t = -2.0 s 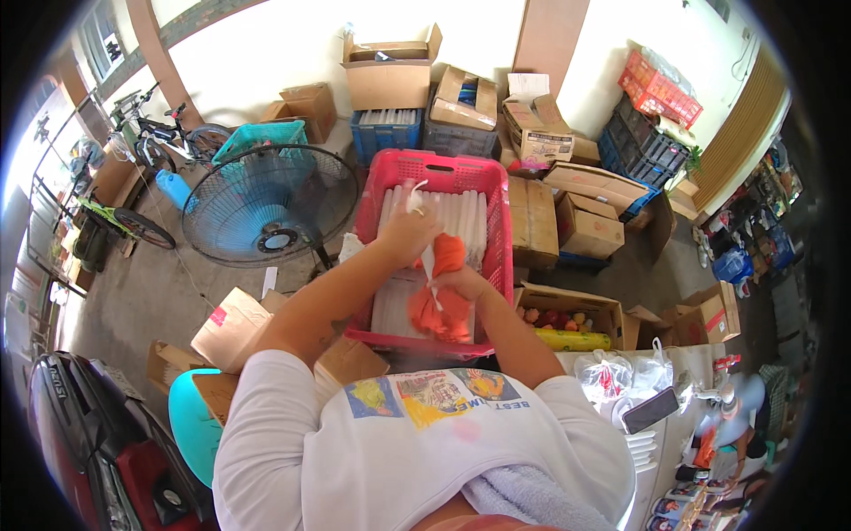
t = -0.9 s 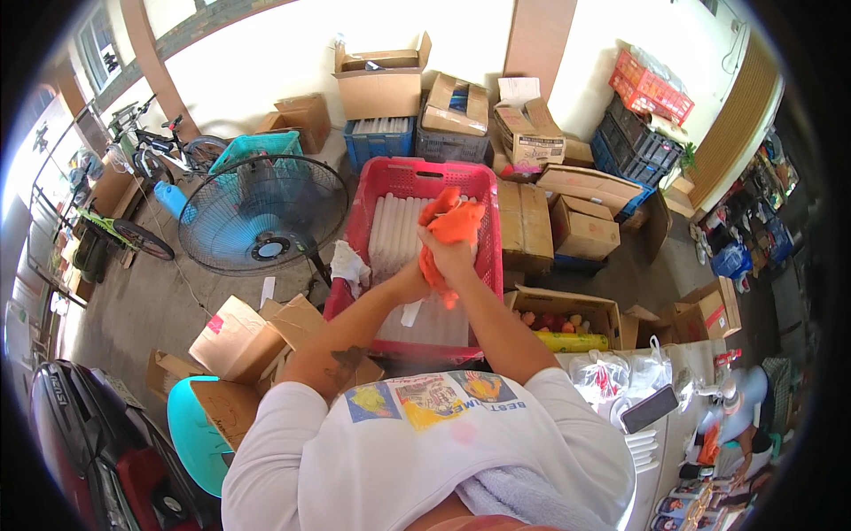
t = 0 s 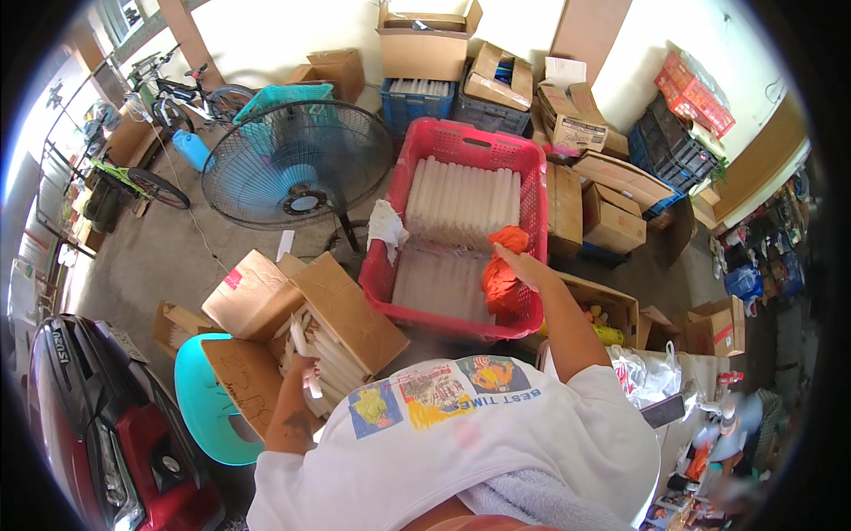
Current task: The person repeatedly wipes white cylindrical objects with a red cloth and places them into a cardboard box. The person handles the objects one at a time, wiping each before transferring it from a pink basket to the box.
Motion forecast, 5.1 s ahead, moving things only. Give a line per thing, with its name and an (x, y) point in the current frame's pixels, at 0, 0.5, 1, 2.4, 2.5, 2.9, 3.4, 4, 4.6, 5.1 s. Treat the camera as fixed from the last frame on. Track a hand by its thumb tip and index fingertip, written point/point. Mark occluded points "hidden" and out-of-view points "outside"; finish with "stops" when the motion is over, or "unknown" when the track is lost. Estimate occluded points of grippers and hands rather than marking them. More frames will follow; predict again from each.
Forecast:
orange-red cloth: (503, 272) (508, 238) (502, 262) (477, 252) (481, 244) (463, 257) (490, 217) (491, 215) (501, 219) (450, 241)
pair of white candles: hidden hidden hidden (477, 196) (475, 194) (446, 196) (473, 257) (438, 253) (455, 251) (419, 221)
left hand: (321, 357)/(311, 355) (353, 243)/(340, 225) (503, 217)/(479, 208) (466, 193)/(460, 154) (477, 217)/(471, 180) (467, 211)/(472, 215) (473, 277)/(472, 250) (448, 284)/(451, 273) (445, 288)/(436, 271) (432, 209)/(443, 215)
right hand: (495, 246)/(500, 260) (569, 209)/(523, 197) (507, 240)/(474, 240) (504, 222)/(487, 214) (500, 219)/(486, 212) (477, 244)/(472, 237) (482, 202)/(492, 186) (505, 202)/(485, 195) (522, 185)/(505, 181) (441, 267)/(442, 246)

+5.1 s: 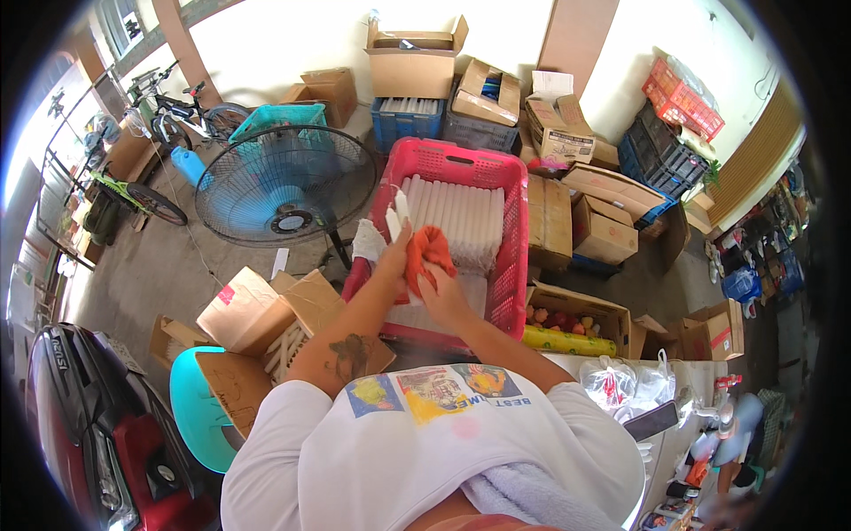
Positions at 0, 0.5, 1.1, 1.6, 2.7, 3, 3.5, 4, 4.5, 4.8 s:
orange-red cloth: (428, 258) (468, 284) (449, 253) (449, 220) (456, 186) (462, 223) (469, 202) (424, 207) (424, 216) (420, 221)
pair of white candles: (399, 239) (275, 347) (289, 357) hidden hidden hidden hidden hidden hidden hidden
left hand: (411, 227)/(424, 232) (287, 349)/(284, 338) (302, 349)/(280, 336) (378, 285)/(355, 254) (377, 289)/(358, 255) stops
right hand: (419, 282)/(421, 262) (470, 261)/(472, 256) (460, 219)/(445, 219) (428, 240)/(430, 228) (466, 159)/(469, 165) (443, 240)/(446, 221) (446, 205)/(446, 199) (411, 199)/(415, 188) (419, 215)/(420, 208) (411, 224)/(405, 209)

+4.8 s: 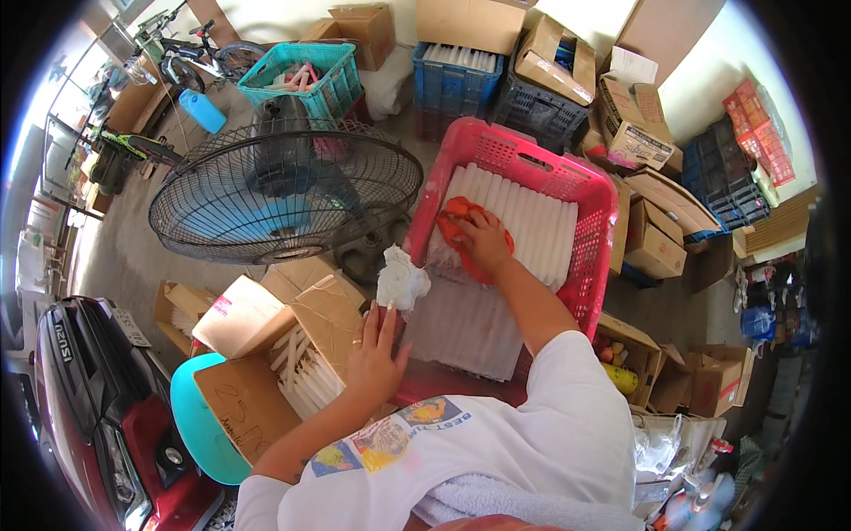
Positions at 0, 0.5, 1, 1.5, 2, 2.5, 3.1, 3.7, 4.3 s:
orange-red cloth: (471, 236) (490, 195) (494, 223) (497, 227) (507, 210) (498, 213) (578, 254) (585, 320) (586, 325)
left hand: (407, 348)/(391, 309) (406, 346)/(390, 307) (407, 349)/(393, 309) (405, 345)/(397, 309) (404, 346)/(396, 310) (402, 347)/(395, 310) (473, 324)/(481, 290) (487, 273)/(473, 235) (476, 251)/(460, 226)
right hand: (458, 238)/(453, 217) (485, 180)/(486, 164) (476, 207)/(485, 200) (487, 216)/(499, 203) (494, 188)/(504, 182) (478, 192)/(481, 184) (611, 221)/(591, 211) (624, 294)/(583, 269) (610, 306)/(576, 282)

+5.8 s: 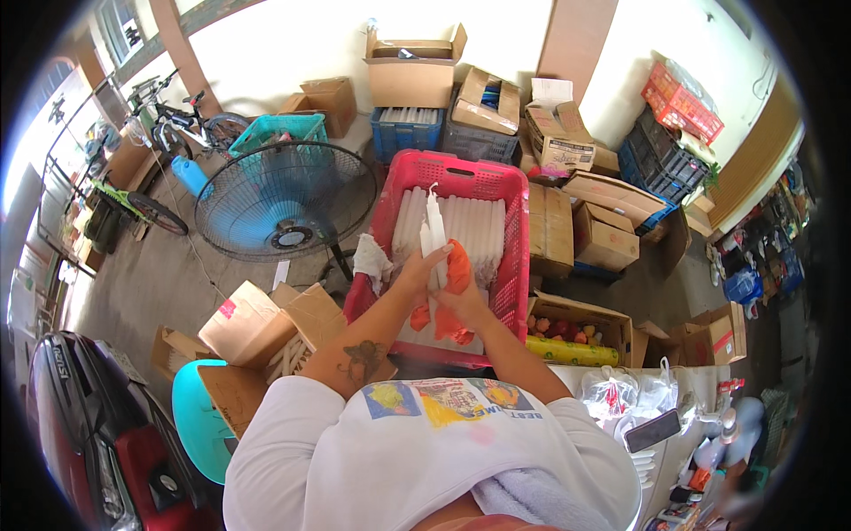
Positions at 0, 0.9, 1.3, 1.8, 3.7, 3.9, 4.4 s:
orange-red cloth: (449, 289) (468, 248) (449, 274) (479, 276) (476, 289) (484, 285) (464, 293)
pair of white candles: (433, 242) (454, 264) (436, 261) (268, 363) (324, 392) (323, 385) hidden
left hand: (443, 252)/(442, 245) (442, 283)/(439, 260) (437, 278)/(436, 261) (273, 348)/(255, 338) (340, 388)/(327, 374) (337, 388)/(323, 371) (419, 240)/(412, 226)
right hand: (436, 295)/(453, 247) (485, 213)/(471, 217) (444, 233)/(447, 230) (486, 247)/(483, 243) (509, 255)/(489, 264) (531, 246)/(499, 252) (477, 266)/(460, 267)

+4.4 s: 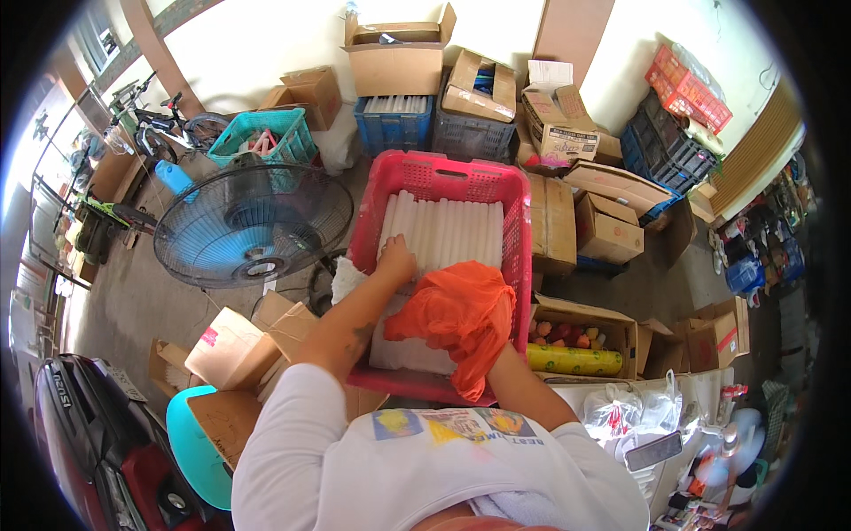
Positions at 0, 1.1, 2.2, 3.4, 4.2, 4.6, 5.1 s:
orange-red cloth: (457, 316) (444, 290) (502, 263) (478, 283) (495, 282) (487, 284) (463, 285)
pair of white candles: (400, 228) (442, 304) (431, 303) (295, 427) hidden hidden hidden
left hand: (407, 255)/(398, 239) (426, 335)/(429, 298) (443, 330)/(439, 308) (316, 423)/(300, 433) (442, 253)/(423, 241) (460, 252)/(441, 251) (446, 328)/(442, 298)
right hand: (471, 287)/(453, 286) (459, 260)/(456, 257) (439, 267)/(453, 247) (504, 248)/(491, 245) (473, 271)/(480, 269) (466, 271)/(472, 263) (446, 262)/(469, 251)

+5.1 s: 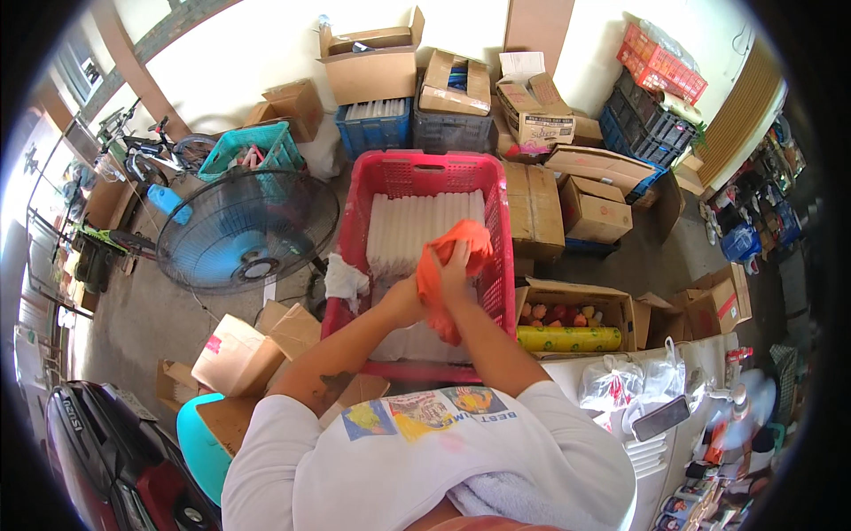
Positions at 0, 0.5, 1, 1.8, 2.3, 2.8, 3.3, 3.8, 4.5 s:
orange-red cloth: (449, 269) (421, 302) (457, 276) (424, 264) (461, 267) (443, 275) (471, 256) (463, 256) (446, 290)
pair of white candles: (421, 224) (407, 226) (408, 244) (380, 307) (309, 430) hidden hidden hidden hidden
left hand: (435, 310)/(429, 283) (387, 243)/(353, 201) (413, 275)/(414, 251) (371, 351)/(361, 323) (328, 425)/(307, 437) (319, 339)/(321, 347) (450, 245)/(431, 241) (449, 247)/(445, 238) (384, 238)/(358, 201)
right hand: (431, 249)/(452, 238) (436, 262)/(426, 263) (423, 288)/(427, 268) (435, 218)/(424, 217) (474, 243)/(451, 246) (482, 241)/(450, 237) (502, 235)/(485, 224) (482, 235)/(463, 235) (466, 250)/(453, 251)

